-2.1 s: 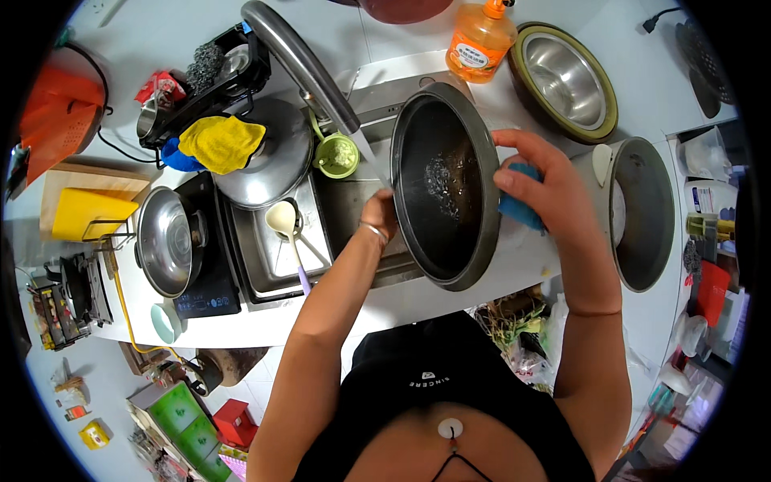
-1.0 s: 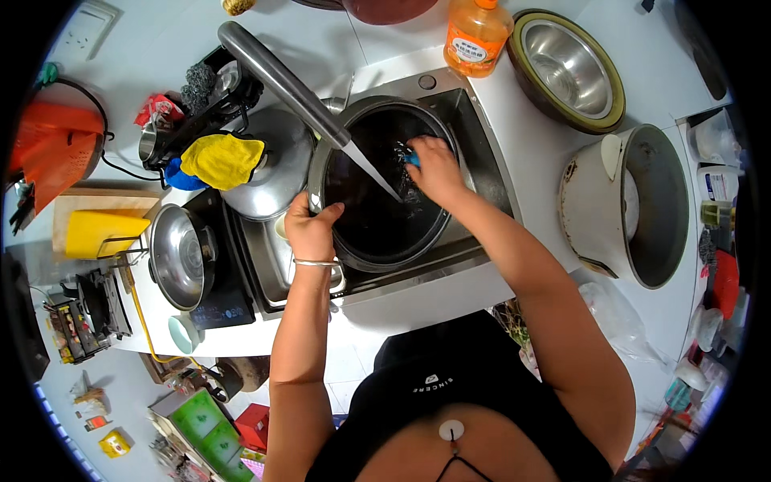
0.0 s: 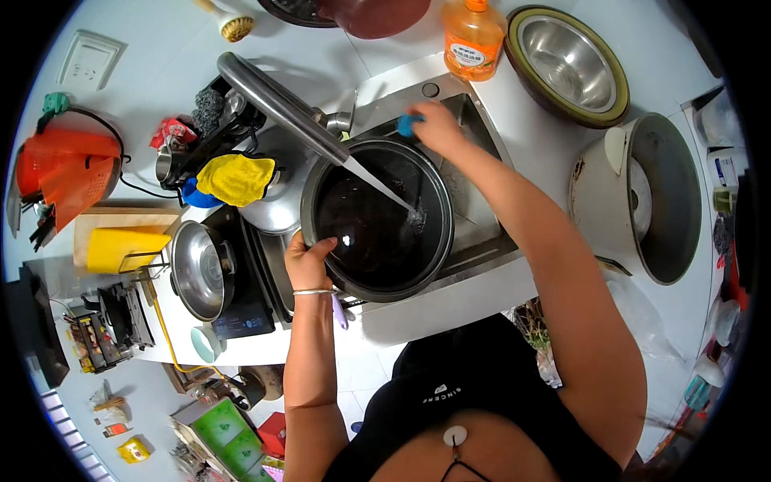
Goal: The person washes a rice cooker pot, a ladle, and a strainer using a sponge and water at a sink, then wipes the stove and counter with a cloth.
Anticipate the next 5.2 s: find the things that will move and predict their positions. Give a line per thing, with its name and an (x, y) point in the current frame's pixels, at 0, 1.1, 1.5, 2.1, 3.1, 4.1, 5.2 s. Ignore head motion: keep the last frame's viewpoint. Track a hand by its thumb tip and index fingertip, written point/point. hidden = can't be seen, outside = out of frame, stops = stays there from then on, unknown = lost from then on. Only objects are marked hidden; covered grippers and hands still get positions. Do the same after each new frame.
rice cooker inner pot: (377, 219) (415, 233) (374, 245) (347, 260) (289, 293) (268, 294) (340, 232)
blue sponge: (408, 123) (426, 170) (432, 187) (543, 154) stops
yellow and dark grey cloth: (236, 178) (236, 178) (236, 178) (236, 178) (236, 178) (185, 307) (384, 302)
left hand: (333, 242)/(325, 225) (419, 317)/(417, 323) (352, 330)/(349, 339) (313, 320)/(300, 311) (339, 359)/(317, 362) (251, 333)/(270, 345) (336, 312)/(332, 308)
right hand: (413, 123)/(409, 111) (443, 180)/(438, 178) (449, 189)/(441, 185) (483, 189)/(481, 172) (249, 240)/(268, 246) (255, 356)/(244, 341) (387, 245)/(368, 245)

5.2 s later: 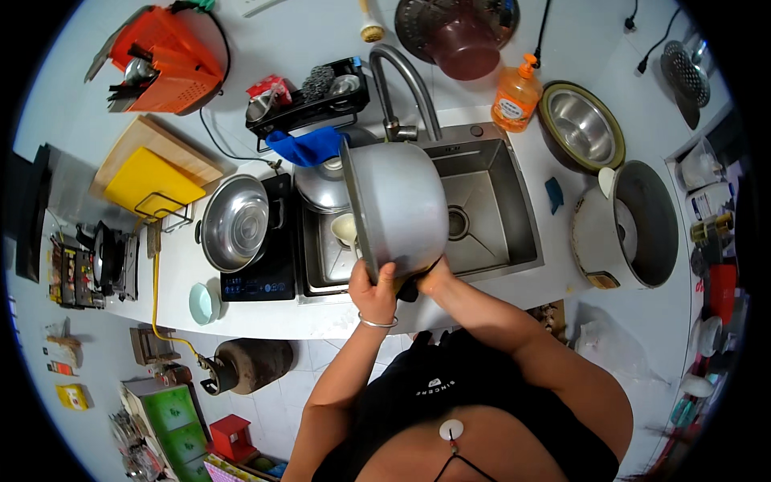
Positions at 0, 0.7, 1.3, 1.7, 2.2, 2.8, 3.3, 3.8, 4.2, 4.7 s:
rice cooker inner pot: (395, 211) (468, 238) (660, 190) (671, 219) (643, 223) stops
blue sponge: (553, 194) (553, 194) (553, 194) (553, 194) (553, 194) (553, 194) (553, 194) (553, 194) (553, 194) (505, 211)
yellow and dark grey cloth: (411, 287) (468, 269) (512, 254) (502, 263) (499, 289) (519, 210) (464, 122) (478, 128) (535, 157) (529, 156)
left hand: (389, 261)/(381, 263) (455, 290)/(437, 293) (634, 226)/(632, 217) (651, 250)/(663, 251) (622, 294)/(627, 264) (456, 281)/(460, 258) (341, 317)/(324, 303) (341, 309)/(317, 304) stops
right hand: (424, 238)/(408, 235) (487, 228)/(466, 226) (521, 223)/(508, 215) (514, 236)/(504, 228) (514, 242)/(504, 235) (526, 198)/(518, 197) (437, 130)/(440, 114) (452, 137)/(457, 120) (518, 161)/(526, 149) (514, 218)/(505, 207)

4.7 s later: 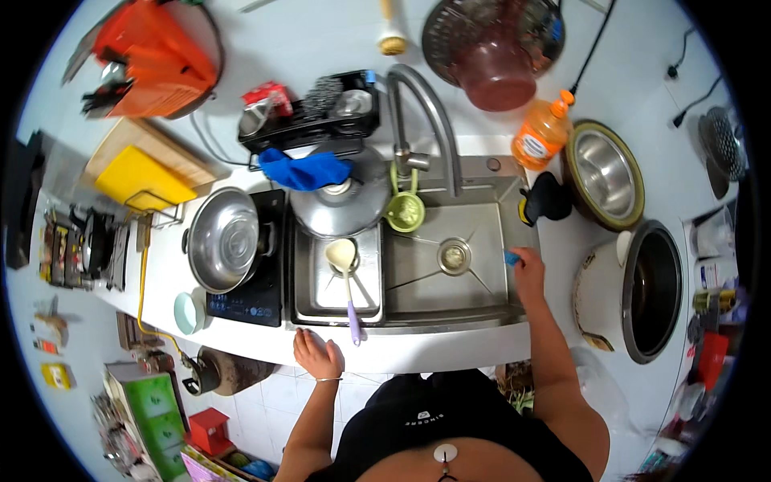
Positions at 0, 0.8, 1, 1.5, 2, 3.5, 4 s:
blue sponge: (512, 257) (290, 121) stops
metal rice cooker lid: (340, 189) (340, 189) (340, 189) (338, 193) (341, 193) (463, 252) (540, 256)
right hand: (519, 264)/(512, 251) (351, 213)/(346, 209) (395, 244)/(392, 240) (337, 191)/(328, 173) (346, 190)/(335, 170) (478, 265)/(481, 233) (554, 275)/(561, 236)

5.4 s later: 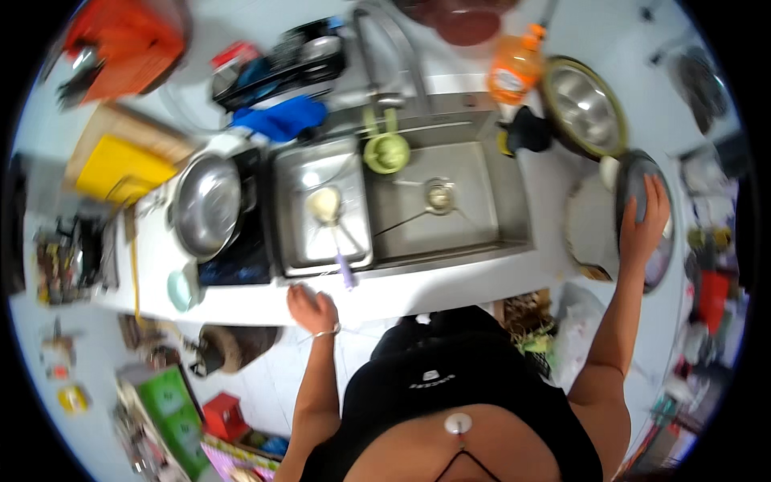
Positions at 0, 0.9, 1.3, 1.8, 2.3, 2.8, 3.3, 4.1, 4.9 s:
cream ladle with purple handle: (334, 231) (323, 234) (369, 236) (424, 205) (418, 202) (425, 214) (456, 190) hidden hidden
left hand: (318, 294)/(301, 286) (328, 257)/(339, 254) (374, 299)/(383, 290) (422, 237)/(429, 239) (408, 256)/(400, 230) (402, 270)/(395, 253) (418, 231)/(380, 173) (382, 269)/(378, 252) (384, 268)/(381, 252)
right hand: (639, 198)/(648, 174) (389, 96)/(399, 91) (386, 79)/(391, 93) (400, 103)/(405, 109) (432, 167)/(430, 171) (383, 122)/(377, 105) (489, 197)/(476, 188) unknown

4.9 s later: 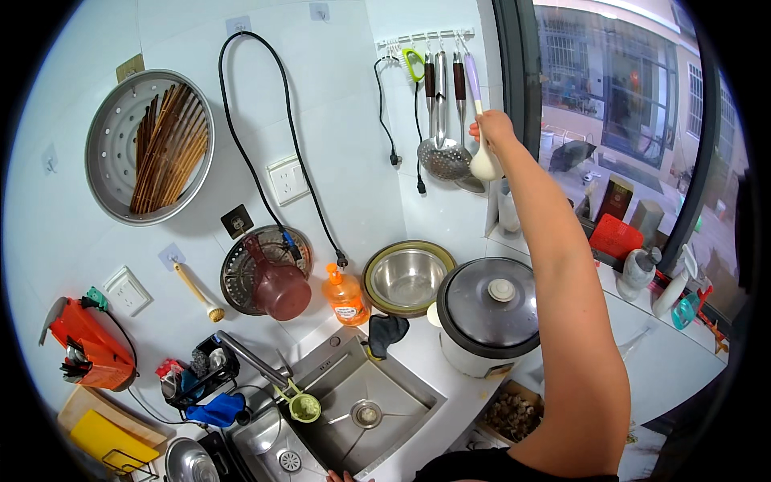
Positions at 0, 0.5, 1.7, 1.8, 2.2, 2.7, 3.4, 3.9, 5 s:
metal drain strainer: (367, 413) (367, 413) (369, 412) (357, 417) (308, 403) (306, 402) (368, 414) stops
left hand: (356, 479)/(345, 470) (373, 481)/(342, 471) stops
right hand: (475, 115)/(474, 117) (364, 203)/(366, 203) (379, 417)/(377, 418) (362, 418)/(361, 417) (319, 397)/(318, 397) (318, 395)/(318, 395) (390, 418)/(377, 415) (340, 436)/(328, 424) outside

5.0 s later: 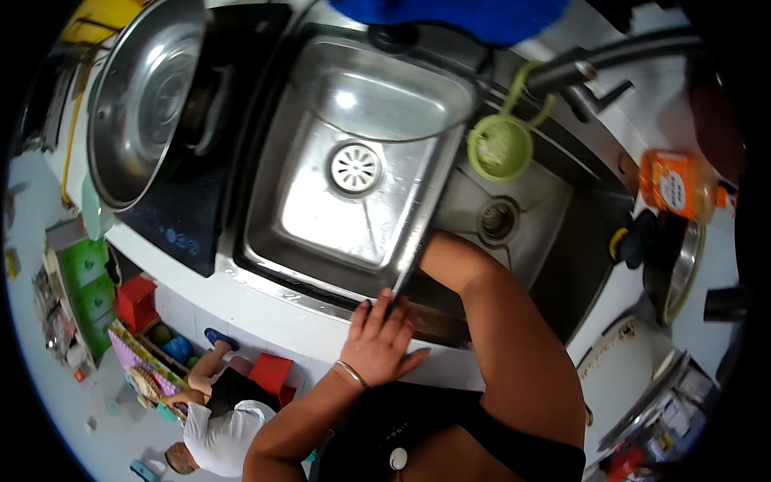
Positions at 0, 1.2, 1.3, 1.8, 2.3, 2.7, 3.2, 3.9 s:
metal faucet lever: (612, 95) (612, 95) (612, 95) (612, 95) (605, 99) (594, 95) (587, 96) (579, 92)
left hand: (423, 351)/(410, 315) (421, 343)/(405, 308) (421, 343)/(405, 308) (428, 339)/(414, 304) (426, 338)/(413, 304) (437, 332)/(422, 296) (564, 186)/(556, 180) (429, 104)/(413, 80)
right hand: (353, 229)/(348, 212) (447, 270)/(438, 242) (446, 271)/(437, 241) (453, 223)/(454, 199) (609, 79)/(607, 63) (607, 98)/(612, 84) (581, 218)/(549, 193) (599, 76)/(581, 59)

